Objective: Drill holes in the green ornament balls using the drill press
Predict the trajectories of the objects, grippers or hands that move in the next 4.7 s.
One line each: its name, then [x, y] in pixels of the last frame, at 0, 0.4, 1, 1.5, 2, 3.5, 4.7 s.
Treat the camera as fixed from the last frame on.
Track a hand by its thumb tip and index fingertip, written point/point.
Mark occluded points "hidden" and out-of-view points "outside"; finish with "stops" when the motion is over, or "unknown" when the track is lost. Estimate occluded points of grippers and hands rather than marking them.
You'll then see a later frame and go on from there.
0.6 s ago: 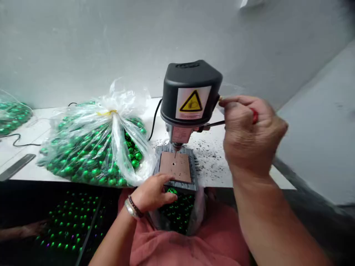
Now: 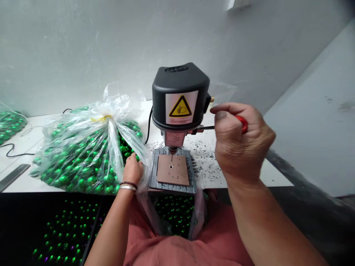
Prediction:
drill press lever with red knob: [241, 124] [240, 128] [241, 128] [240, 132] [231, 154] [241, 125] [240, 131]
green ornament ball: hidden [151, 160] [169, 163] [172, 164] [172, 164] hidden hidden
green ornament ball: hidden [145, 174] hidden hidden hidden hidden [165, 165]
left hand: [141, 162]/[139, 156] [151, 160]/[151, 156] [171, 166]/[171, 159] [176, 167]/[173, 161] [175, 168]/[173, 162] [181, 192]/[176, 182] [169, 165]/[167, 160]
right hand: [220, 114]/[210, 112] [221, 116]/[211, 113] [225, 116]/[214, 115] [224, 120]/[213, 118] [213, 147]/[207, 138] [223, 113]/[210, 114] [222, 121]/[212, 118]

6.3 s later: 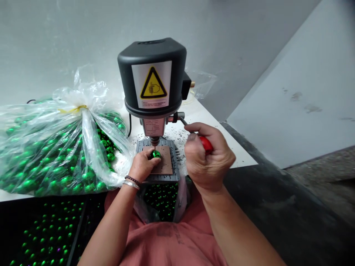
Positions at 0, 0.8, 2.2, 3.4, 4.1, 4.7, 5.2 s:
drill press lever with red knob: [205, 145] [209, 137] [218, 113] [216, 118] [215, 119] stops
green ornament ball: hidden hidden hidden [144, 160] [147, 157] [154, 156] [154, 156]
left hand: [160, 159]/[159, 149] [159, 159]/[157, 151] [122, 153]/[116, 146] [145, 160]/[145, 151] [150, 161]/[146, 153] [156, 161]/[154, 149] [157, 158]/[155, 149]
right hand: [191, 137]/[185, 128] [194, 127]/[187, 119] [199, 101]/[190, 96] [198, 107]/[190, 102] [199, 108]/[191, 105] [198, 110]/[191, 105] [198, 113]/[192, 108]

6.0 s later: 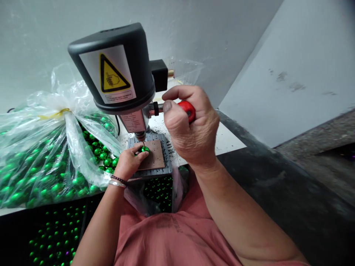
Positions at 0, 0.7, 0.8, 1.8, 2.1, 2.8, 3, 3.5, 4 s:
drill press lever with red knob: [186, 112] [185, 126] [184, 129] [183, 135] [187, 90] [185, 98] [187, 99] [186, 102] [187, 105]
green ornament ball: [145, 151] [146, 152] [146, 152] [146, 152] [145, 162] hidden hidden hidden hidden
green ornament ball: hidden hidden hidden hidden hidden [134, 162] [136, 159] [136, 153] [143, 151]
left hand: [147, 152]/[146, 145] [150, 154]/[146, 146] [149, 154]/[146, 145] [149, 154]/[146, 146] [147, 166]/[145, 155] [131, 159]/[136, 154] [132, 156]/[134, 155] [136, 153]/[136, 145] [146, 154]/[144, 146]
right hand: [168, 105]/[164, 101] [168, 119]/[163, 113] [169, 122]/[163, 116] [169, 127]/[164, 119] [164, 75]/[155, 81] [165, 87]/[157, 87] [165, 88]/[159, 87] [164, 92]/[161, 90] [167, 96]/[162, 92]

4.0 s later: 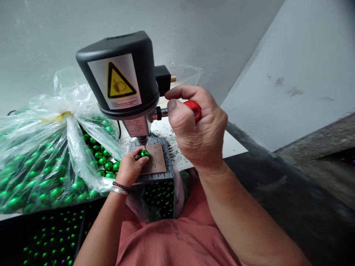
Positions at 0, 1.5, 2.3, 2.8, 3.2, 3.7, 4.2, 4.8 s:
drill press lever with red knob: [192, 112] [183, 150] [193, 106] [193, 108] [192, 112] [191, 113] [192, 115] [190, 127]
green ornament ball: hidden hidden hidden hidden [105, 156] [140, 157] [145, 157] [148, 155]
left hand: [147, 158]/[145, 149] [150, 160]/[149, 149] [131, 165]/[132, 159] [120, 168]/[117, 161] [111, 156]/[110, 152] [143, 160]/[141, 151] [147, 160]/[146, 151] [151, 159]/[150, 150]
right hand: [173, 103]/[167, 99] [173, 144]/[166, 136] [169, 97]/[163, 93] [170, 100]/[164, 96] [172, 101]/[166, 98] [172, 104]/[167, 101] [173, 106]/[168, 105] [172, 120]/[168, 111]

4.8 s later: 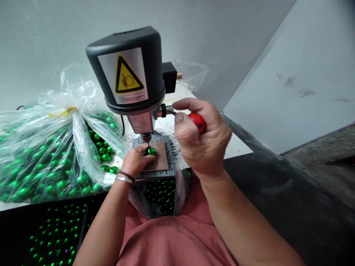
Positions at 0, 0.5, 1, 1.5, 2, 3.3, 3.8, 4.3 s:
drill press lever with red knob: [196, 123] [192, 139] [190, 144] [201, 95] [199, 101] [194, 131] [191, 139] [192, 141]
green ornament ball: [151, 152] [150, 152] [151, 151] [151, 177] hidden hidden hidden hidden
green ornament ball: hidden hidden hidden hidden [136, 157] [151, 153] stops
left hand: [154, 156]/[153, 147] [153, 157]/[154, 147] [153, 156]/[152, 148] [154, 186]/[154, 174] [132, 150]/[135, 150] [155, 155]/[153, 147] stops
right hand: [178, 115]/[173, 107] [179, 131]/[172, 121] [178, 138]/[171, 130] [179, 85]/[168, 90] [178, 91]/[168, 93] [179, 122]/[172, 113] [179, 133]/[172, 125] [178, 133]/[173, 126]

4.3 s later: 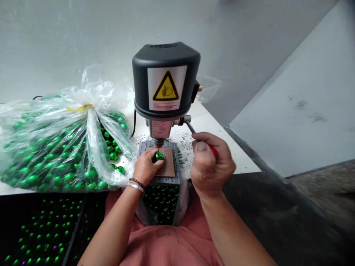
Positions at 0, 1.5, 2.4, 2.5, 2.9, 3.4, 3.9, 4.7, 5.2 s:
drill press lever with red knob: [212, 153] [229, 120] [227, 123] [228, 124] [227, 125] [226, 127] [234, 99] [235, 111] [222, 148]
green ornament ball: hidden hidden [118, 155] [119, 154] [133, 154] [147, 155] [153, 155] [158, 157] [158, 157]
green ornament ball: hidden hidden hidden [116, 167] [129, 164] hidden hidden hidden hidden
left hand: [162, 161]/[159, 151] [120, 173]/[119, 162] [126, 160]/[122, 151] [123, 158]/[121, 147] [130, 151]/[132, 146] [152, 157]/[149, 151] [156, 158]/[152, 149] [162, 159]/[159, 152] [162, 160]/[159, 153]
right hand: [199, 143]/[192, 135] [207, 111]/[199, 104] [208, 112]/[199, 106] [207, 113]/[199, 107] [208, 114]/[200, 109] [209, 117]/[201, 112] [217, 82]/[202, 98] [218, 98]/[201, 105] [207, 134]/[192, 140]

